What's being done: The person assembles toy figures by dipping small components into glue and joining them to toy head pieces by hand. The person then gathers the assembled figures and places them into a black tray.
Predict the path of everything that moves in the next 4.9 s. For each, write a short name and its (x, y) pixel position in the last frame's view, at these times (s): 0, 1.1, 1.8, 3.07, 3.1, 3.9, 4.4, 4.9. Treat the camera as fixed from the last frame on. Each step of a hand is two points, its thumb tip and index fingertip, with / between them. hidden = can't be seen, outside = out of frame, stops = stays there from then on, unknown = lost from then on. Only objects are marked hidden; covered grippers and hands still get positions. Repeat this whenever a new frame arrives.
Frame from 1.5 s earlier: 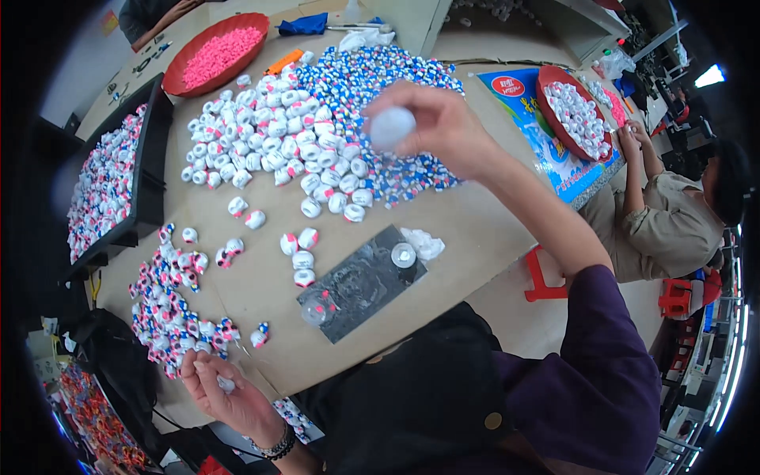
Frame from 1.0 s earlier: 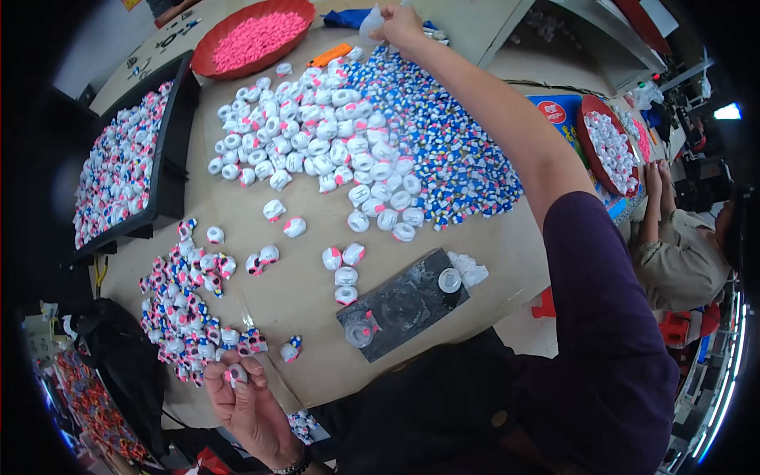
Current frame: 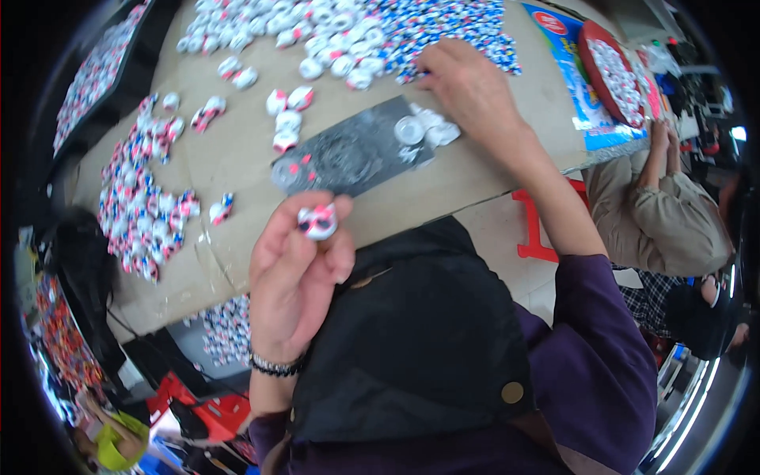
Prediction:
white and pink toy head: (317, 221) (337, 221) (356, 222) (357, 213) (356, 213) (356, 213) (362, 195) (372, 160)
small blue toy body: hidden (461, 93) (458, 100) (437, 116) (434, 117) (412, 127) (406, 128) (417, 106)
left hand: (290, 232)/(320, 194) (304, 207)/(330, 202) (337, 218)/(363, 201) (337, 209)/(363, 193) (335, 210)/(360, 193) (333, 212)/(364, 194) (353, 197)/(363, 176) (368, 160)/(373, 142)
right hand: (425, 78)/(427, 65) (459, 103)/(461, 100) (468, 104)/(457, 92) (449, 112)/(444, 96) (446, 114)/(440, 102) (429, 126)/(424, 118) (421, 127)/(417, 119) (427, 101)/(422, 90)

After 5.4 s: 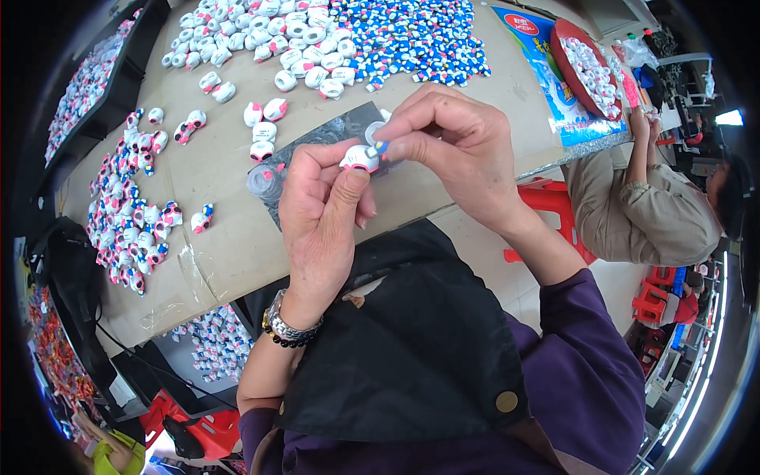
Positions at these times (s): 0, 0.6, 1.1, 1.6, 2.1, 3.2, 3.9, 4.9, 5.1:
white and pink toy head: (360, 160) (309, 221) hidden hidden hidden hidden hidden hidden hidden
small blue toy body: (378, 150) (330, 212) hidden hidden hidden hidden hidden hidden hidden
white and pink toy head: (223, 91) (223, 91) (223, 91) (223, 91) (226, 93) (135, 134) (324, 214) (361, 174) (361, 204)
small blue toy body: hidden hidden (383, 84) (423, 81) (423, 81) (392, 125) (384, 136) (378, 168) (370, 192)
white and pink toy head: (196, 119) (196, 119) (196, 119) hidden hidden (144, 171) (328, 247) (329, 199) (325, 223)
white and pink toy head: (184, 132) (184, 132) (184, 132) hidden hidden (138, 221) (313, 282) hidden hidden
left hand: (356, 164)/(355, 150) (309, 223)/(301, 212) (138, 211)/(114, 201) (238, 118)/(208, 71) (241, 104)/(234, 83) (115, 141)/(160, 111) (301, 206)/(341, 176) (367, 185)/(344, 155) (374, 208)/(349, 179)
right hand: (390, 140)/(388, 130) (340, 210)/(325, 198) (394, 88)/(390, 77) (422, 92)/(425, 74) (427, 87)/(421, 71) (404, 123)/(395, 113) (401, 131)/(391, 125) (379, 169)/(383, 156) (379, 197)/(369, 184)

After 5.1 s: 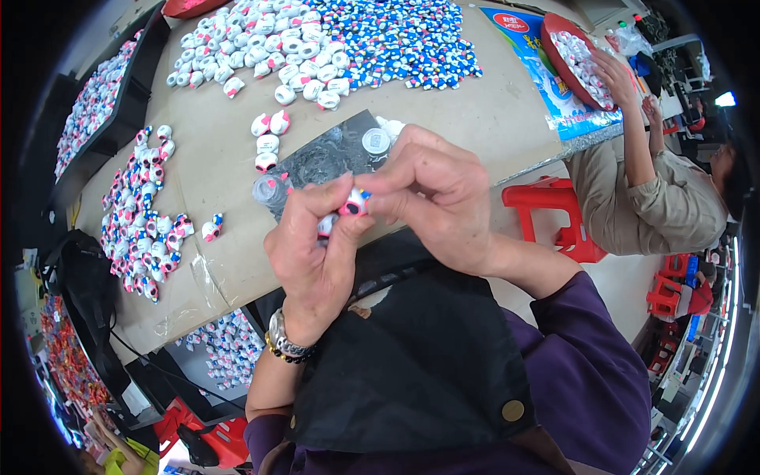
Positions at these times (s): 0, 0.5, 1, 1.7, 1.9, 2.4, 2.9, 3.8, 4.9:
white and pink toy head: (354, 204) (158, 213) hidden hidden hidden hidden hidden hidden hidden
small blue toy body: (366, 195) (163, 200) hidden hidden hidden hidden hidden hidden hidden
white and pink toy head: (325, 226) (247, 231) (189, 236) (306, 213) (315, 220) (327, 201) (341, 175) (166, 203) hidden
small blue toy body: hidden hidden (393, 76) (389, 130) (379, 138) (376, 140) (363, 160) (174, 191) hidden
white and pink toy head: hidden (152, 249) (192, 285) (304, 271) (312, 273) (325, 260) hidden hidden (297, 214)
left hand: (371, 209)/(345, 183) (166, 213)/(153, 204) (181, 234)/(177, 199) (275, 207)/(318, 185) (283, 210)/(321, 189) (313, 203)/(334, 179) (344, 182)/(341, 161) (175, 204)/(167, 196) (274, 231)/(287, 184)
right hand: (375, 198)/(364, 187) (384, 81)/(380, 67) (392, 79)/(399, 71) (396, 127)/(392, 118) (388, 135)/(388, 126) (386, 138)/(389, 130) (366, 156)/(372, 154) (382, 79)/(390, 66) (391, 126)/(383, 119)

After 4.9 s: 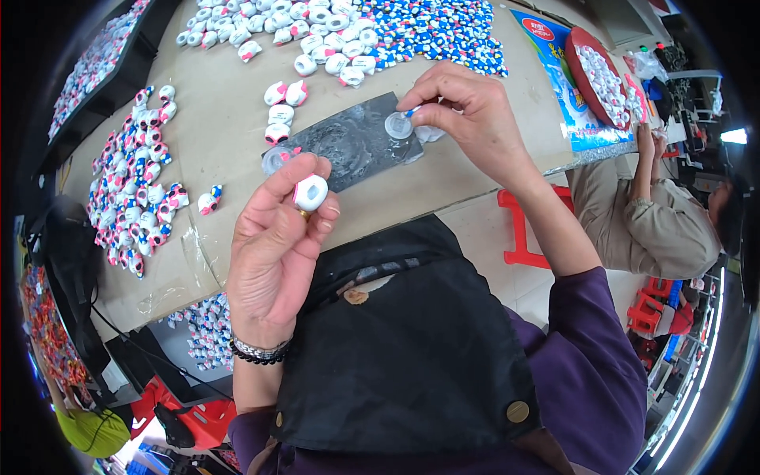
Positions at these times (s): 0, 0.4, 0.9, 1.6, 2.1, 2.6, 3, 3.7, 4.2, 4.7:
white and pink toy head: (310, 192) (329, 207) (360, 161) (371, 178) (157, 152) hidden hidden hidden hidden hidden
small blue toy body: (410, 113) (398, 125) (421, 102) (388, 172) (169, 138) hidden hidden hidden hidden hidden
white and pink toy head: (277, 133) (277, 133) (277, 133) (277, 133) (277, 133) (277, 133) (277, 132) (256, 123) (283, 204) (355, 167)
small blue toy body: hidden hidden hidden hidden hidden hidden (445, 72) (426, 106) (399, 125) (401, 124)
white and pink toy head: (280, 115) (280, 115) (280, 115) (280, 115) (280, 115) (280, 115) (264, 125) (261, 173) (263, 245) (332, 223)
white and pink toy head: (297, 93) (297, 93) (297, 93) (297, 93) (297, 93) (297, 93) hidden hidden (299, 247) (354, 220)
white and pink toy head: (275, 93) (275, 93) (275, 93) (275, 93) (275, 93) hidden hidden hidden (279, 269) (338, 243)
left hand: (286, 209)/(303, 158) (310, 214)/(327, 167) (354, 167)/(356, 137) (376, 190)/(362, 159) (169, 154)/(155, 138) (235, 141)/(295, 90) (261, 140)/(291, 118) (256, 132)/(253, 112) (238, 199)/(309, 196) (337, 172)/(374, 142)
right hand: (416, 111)/(410, 104) (413, 126)/(406, 118) (423, 108)/(420, 97) (391, 172)/(388, 160) (411, 57)/(406, 43) (427, 60)/(417, 48) (443, 78)/(438, 67) (430, 112)/(423, 95) (412, 121)/(408, 111) (419, 122)/(412, 118)

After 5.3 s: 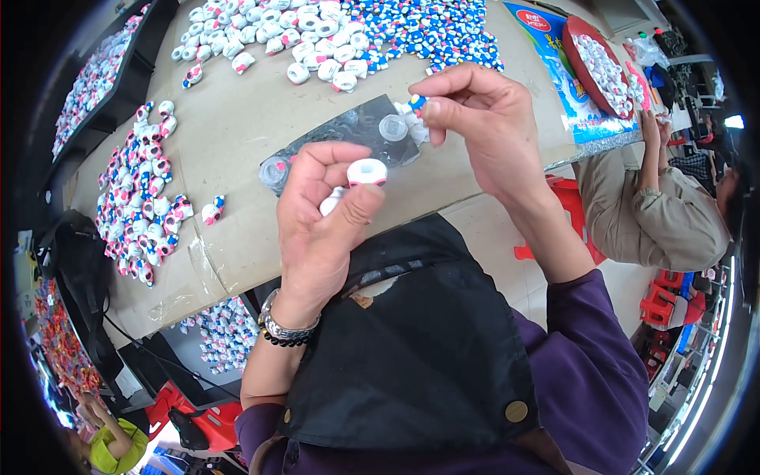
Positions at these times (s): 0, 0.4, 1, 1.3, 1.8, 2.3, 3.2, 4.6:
white and pink toy head: (367, 173) (369, 174) (294, 167) (161, 175) hidden hidden hidden hidden
small blue toy body: (417, 103) (389, 170) (309, 158) (168, 164) hidden hidden hidden hidden
white and pink toy head: (332, 204) (334, 208) (265, 213) (259, 209) (248, 202) (365, 211) (354, 195) (374, 183)
small blue toy body: hidden hidden hidden hidden (424, 56) (392, 170) (399, 123) (392, 177)
white and pink toy head: hidden hidden hidden hidden (270, 212) (362, 233) (354, 225) (345, 204)
white and pink toy head: hidden hidden hidden hidden (256, 238) (342, 259) (341, 249) hidden
left hand: (368, 180)/(365, 147) (383, 186)/(362, 156) (293, 180)/(273, 156) (172, 176)/(159, 170) (200, 165)/(260, 161) (335, 173)/(377, 183) (331, 181)/(367, 171) (385, 192)/(367, 177)
right hand: (423, 107)/(419, 98) (401, 171)/(400, 154) (387, 105)/(371, 87) (406, 58)/(398, 48) (429, 63)/(420, 52) (392, 176)/(394, 152) (413, 118)/(407, 109) (393, 181)/(398, 172)

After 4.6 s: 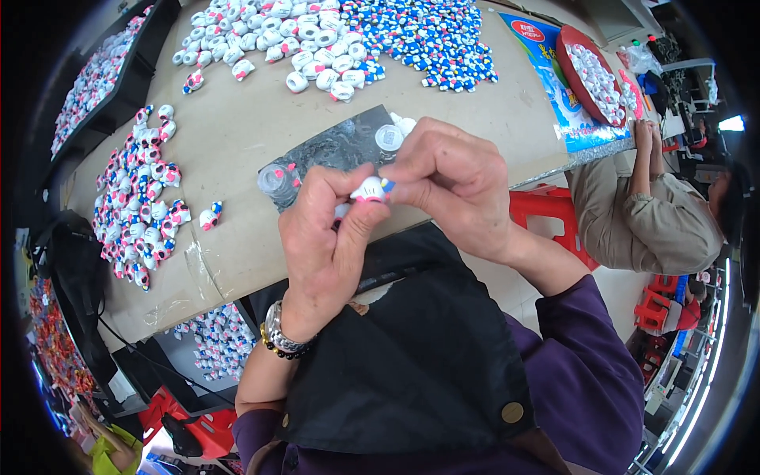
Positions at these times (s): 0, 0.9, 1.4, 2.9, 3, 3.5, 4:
white and pink toy head: (342, 211) hidden hidden (347, 242) (344, 245) (345, 250) (348, 226)
white and pink toy head: hidden hidden hidden (338, 266) (336, 270) (335, 273) (339, 250)
white and pink toy head: hidden hidden (243, 94) (357, 199) (357, 207) (356, 206) (352, 177)
small blue toy body: hidden hidden (424, 82) (422, 119) (412, 123) (391, 136) (395, 120)
left hand: (381, 200)/(363, 185) (258, 108)/(249, 84) (239, 76)/(245, 82) (315, 183)/(368, 171) (312, 190)/(365, 175) (326, 193)/(363, 180) (340, 173)/(362, 160)
right hand: (388, 190)/(393, 180) (434, 85)/(419, 75) (426, 81)/(418, 77) (426, 119)/(419, 109) (423, 123)/(417, 112) (414, 133)/(410, 128) (406, 120)/(401, 113)

